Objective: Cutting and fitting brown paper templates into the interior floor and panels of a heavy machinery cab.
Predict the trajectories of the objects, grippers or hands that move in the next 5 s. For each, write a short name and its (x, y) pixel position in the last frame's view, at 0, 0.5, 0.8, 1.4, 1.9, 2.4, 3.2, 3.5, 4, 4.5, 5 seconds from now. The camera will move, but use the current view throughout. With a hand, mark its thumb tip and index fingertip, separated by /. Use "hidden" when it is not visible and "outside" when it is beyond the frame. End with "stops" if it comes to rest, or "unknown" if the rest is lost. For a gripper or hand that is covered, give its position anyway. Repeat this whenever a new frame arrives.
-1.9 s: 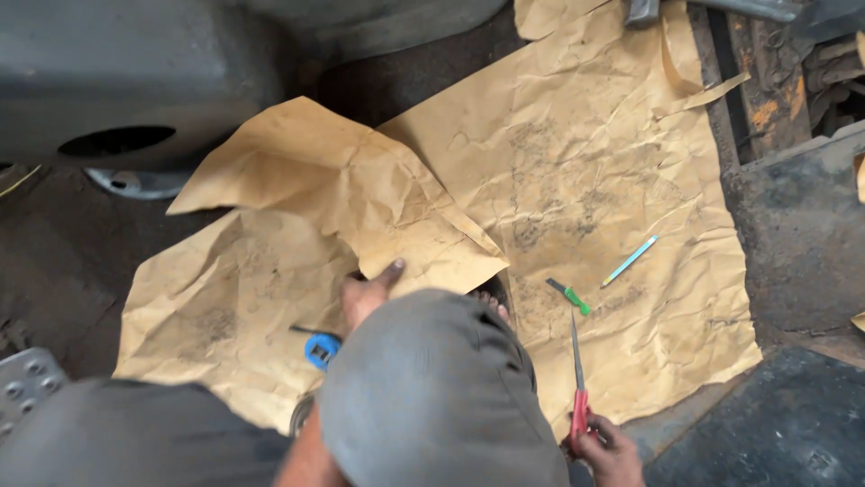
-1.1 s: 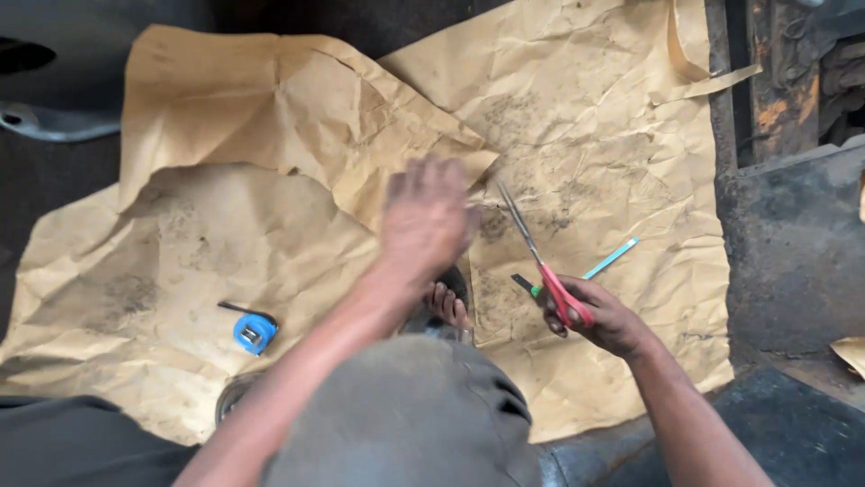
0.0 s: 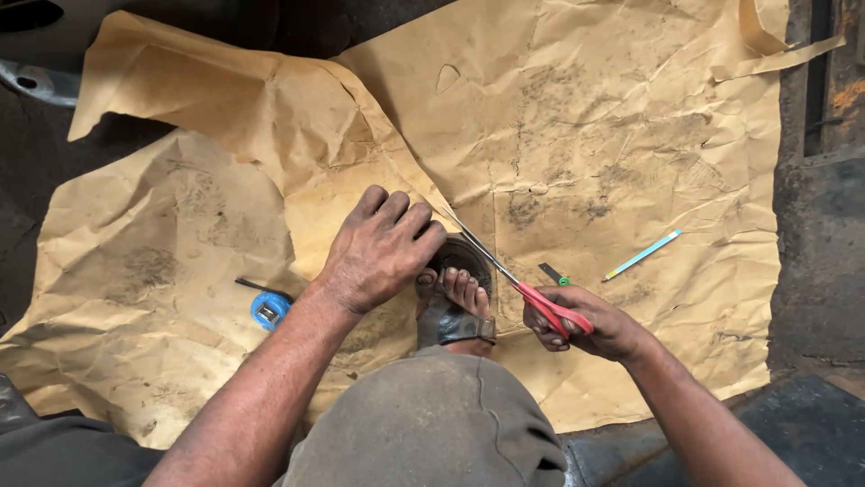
red-handled scissors: (519, 285) (508, 277) (505, 277) (502, 272) (505, 268) (505, 272) (503, 274) (508, 266) (607, 221) (374, 117) (337, 83)
curved brown paper template: (297, 124) (293, 129) (290, 129) (287, 132) (285, 132) (284, 140) (288, 140) (288, 138) (287, 150) (246, 146) (235, 119)
left hand: (423, 250)/(424, 238) (423, 251)/(426, 238) (422, 251)/(425, 238) (421, 253)/(420, 241) (420, 253)/(417, 244) (417, 250)/(416, 242) (420, 252)/(418, 242) (420, 253)/(419, 241) (433, 290)/(435, 274) (313, 189)/(301, 184) (301, 167)/(307, 119)
right hand: (569, 324)/(541, 324) (551, 308)/(533, 316) (551, 309)/(532, 317) (546, 308)/(537, 312) (549, 303)/(547, 308) (549, 304)/(541, 310) (545, 313)/(538, 314) (548, 300)/(534, 306) (648, 262)/(625, 266) (390, 175)/(384, 165) (350, 138)/(360, 130)

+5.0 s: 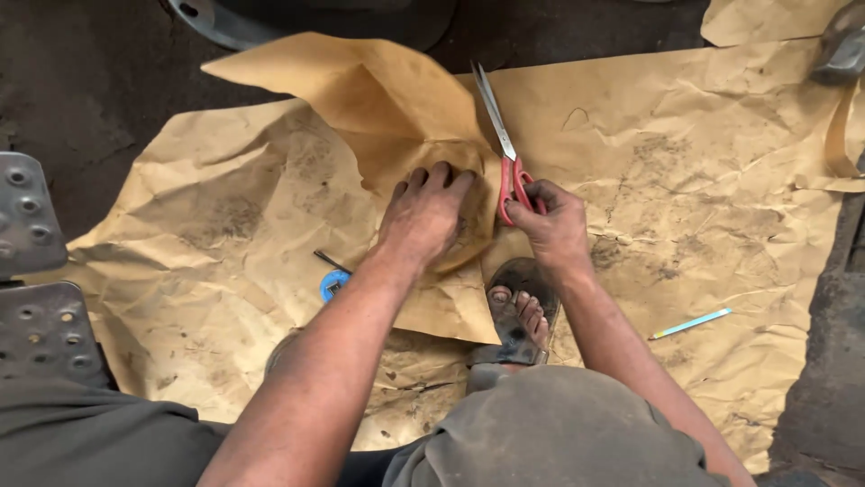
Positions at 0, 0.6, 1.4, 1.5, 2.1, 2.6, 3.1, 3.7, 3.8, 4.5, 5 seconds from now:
red-handled scissors: (510, 156) (540, 285) (504, 288) (503, 288) (497, 290) (488, 289) (484, 286) (479, 281) (479, 281) (582, 226) (487, 126)
curved brown paper template: (406, 156) (408, 158) (415, 158) (413, 158) (414, 157) (411, 155) (409, 155) (409, 154) (409, 154) (404, 155) (404, 178)
left hand: (448, 216)/(468, 176) (458, 206)/(486, 177) (466, 203)/(481, 184) (466, 204)/(481, 184) (463, 204)/(481, 184) (457, 201)/(477, 182) (454, 204)/(476, 182) (453, 199)/(476, 180) (456, 200)/(477, 180) (458, 198)/(460, 187) (368, 138)/(333, 117)
right hand: (506, 206)/(510, 199) (554, 342)/(535, 325) (541, 331)/(503, 332) (536, 332)/(502, 332) (509, 335)/(497, 336) (508, 337)/(489, 342) (498, 330)/(479, 332) (467, 332)/(483, 317) (468, 331)/(483, 317) (550, 279)/(547, 264) (468, 187)/(475, 168)

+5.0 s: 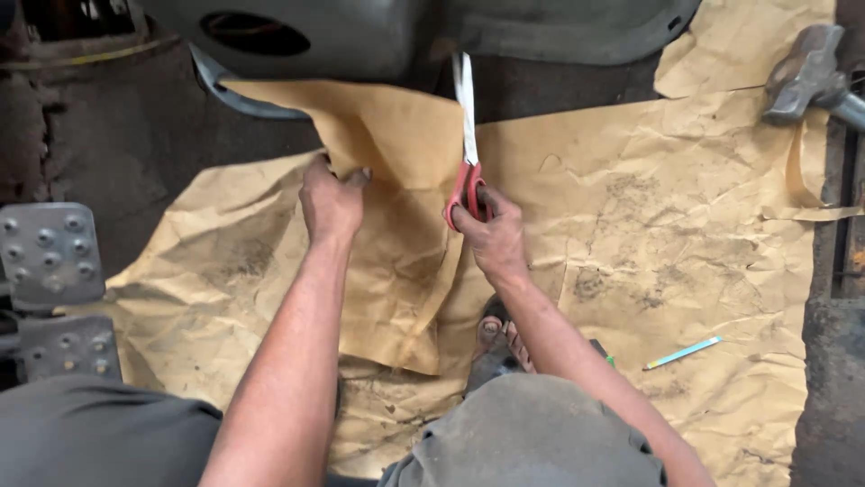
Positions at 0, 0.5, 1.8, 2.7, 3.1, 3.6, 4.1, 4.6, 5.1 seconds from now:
red-handled scissors: (469, 160) (592, 161) (779, 242) (740, 315) (710, 320) stops
curved brown paper template: (399, 203) (436, 203) (367, 191) (518, 231) (502, 201) (514, 185) (511, 168) (454, 178) (480, 179)
left hand: (367, 169)/(338, 153) (403, 163)/(400, 152) (335, 200)/(321, 194) (497, 165)/(499, 136) (462, 149)/(471, 136) (473, 155)/(481, 127) (471, 119)/(486, 113) (322, 268)/(334, 266) (456, 241)/(466, 220)
right hand: (454, 209)/(460, 194) (572, 216)/(570, 199) (698, 279)/(692, 257) (687, 347)/(705, 341) (692, 358)/(705, 351) (626, 156)/(664, 133) (641, 161)/(643, 153) (594, 162)/(595, 163) (604, 159)/(607, 169)

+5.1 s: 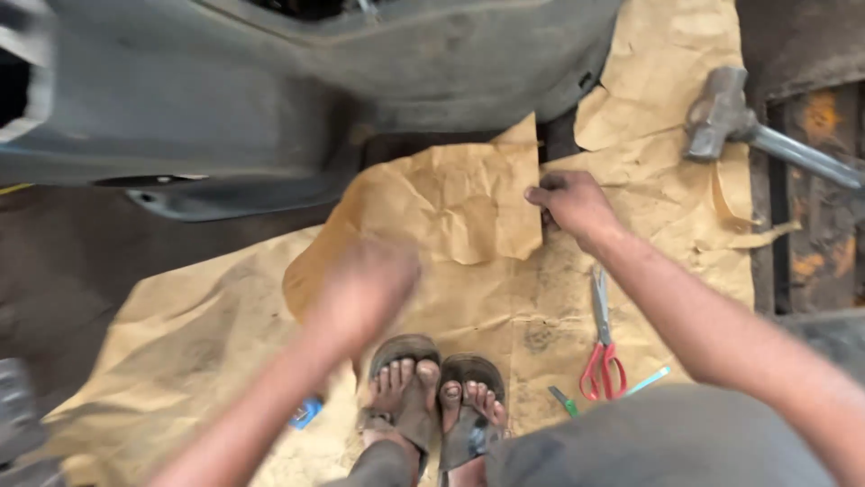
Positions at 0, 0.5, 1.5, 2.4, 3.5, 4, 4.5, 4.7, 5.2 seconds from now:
curved brown paper template: (419, 216) (442, 224) (469, 235) (476, 240) (473, 248) (473, 261) (471, 262) (477, 261) (472, 249)
left hand: (398, 288)/(406, 266) (422, 172)/(432, 167) (492, 148)/(488, 146) (494, 177)/(490, 163) (490, 192)/(488, 186) (487, 191)/(482, 190) (485, 188)/(486, 181) (492, 197)/(496, 194) (442, 259)/(432, 236)
right hand: (529, 186)/(533, 192) (565, 178)/(565, 180) (573, 194)/(572, 196) (582, 193)/(577, 191) (540, 224)/(546, 218) (492, 244)/(495, 215) (489, 250)/(495, 234) (497, 251)/(496, 229) (597, 198)/(623, 176)

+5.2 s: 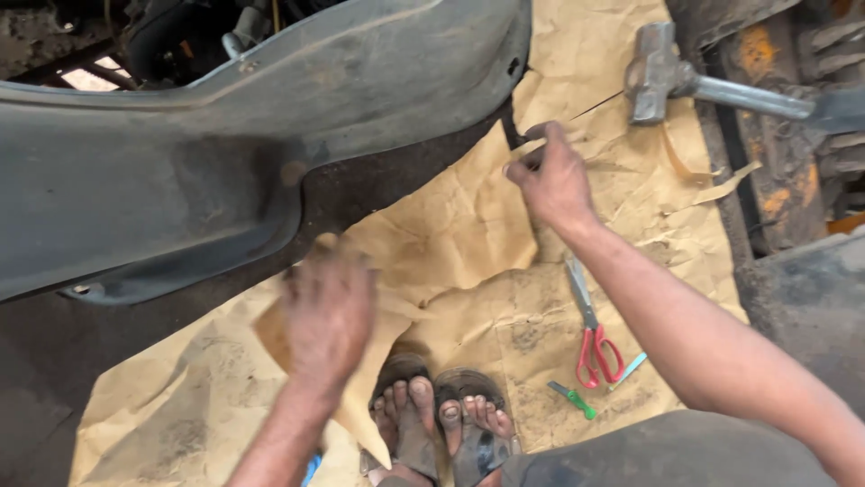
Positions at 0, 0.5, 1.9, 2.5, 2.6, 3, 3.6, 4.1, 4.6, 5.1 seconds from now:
curved brown paper template: (399, 257) (405, 229) (403, 220) (388, 215) (382, 217) (398, 222) (407, 216) (411, 218) (411, 213) (396, 225)
left hand: (369, 278)/(352, 256) (306, 223)/(317, 195) (316, 222)/(320, 195) (318, 212)/(314, 193) (316, 213)/(313, 195) (342, 226)/(342, 211) (390, 241)/(383, 198) (421, 231)/(384, 176) (407, 234)/(380, 174) (407, 282)/(408, 254)
right hand: (511, 167)/(530, 137) (537, 151)/(534, 118) (522, 142)/(523, 121) (479, 165)/(486, 123) (454, 196)/(460, 144) (455, 199)/(450, 156) (432, 225)/(426, 164) (425, 228)/(410, 171) (424, 224)/(417, 169) (398, 224)/(390, 174)

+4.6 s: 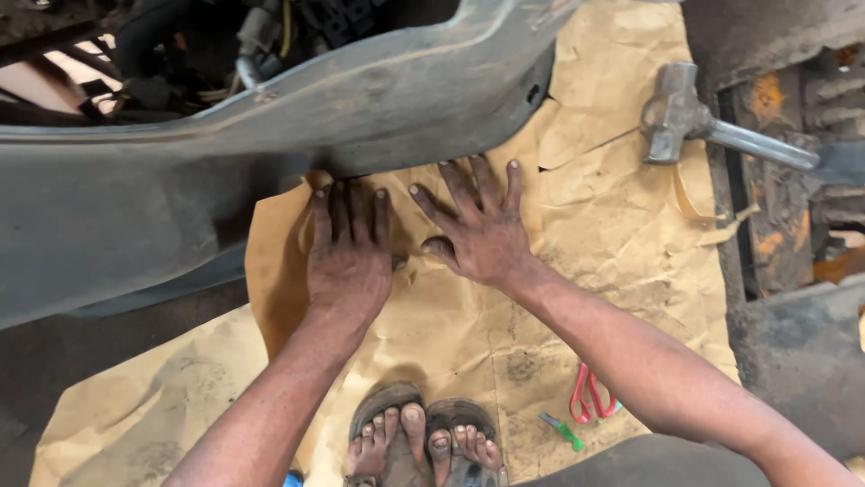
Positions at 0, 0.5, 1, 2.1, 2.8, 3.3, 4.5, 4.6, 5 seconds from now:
curved brown paper template: (406, 237) (388, 250) (375, 252) (386, 242) (377, 241) stops
left hand: (400, 258)/(374, 194) (394, 313)/(397, 283) (278, 275)/(256, 241) (283, 270)/(256, 262) (272, 301)/(257, 303) (308, 291)/(308, 269) (311, 262)/(312, 216) (312, 261)/(314, 216) (315, 292)/(302, 268)
right hand: (419, 248)/(415, 190) (391, 246)/(385, 194) (385, 243)/(368, 214) (364, 257)/(348, 203) (361, 266)/(344, 202) (359, 256)/(339, 200) (359, 245)/(350, 209) (360, 245)/(351, 208) (363, 238)/(339, 192)

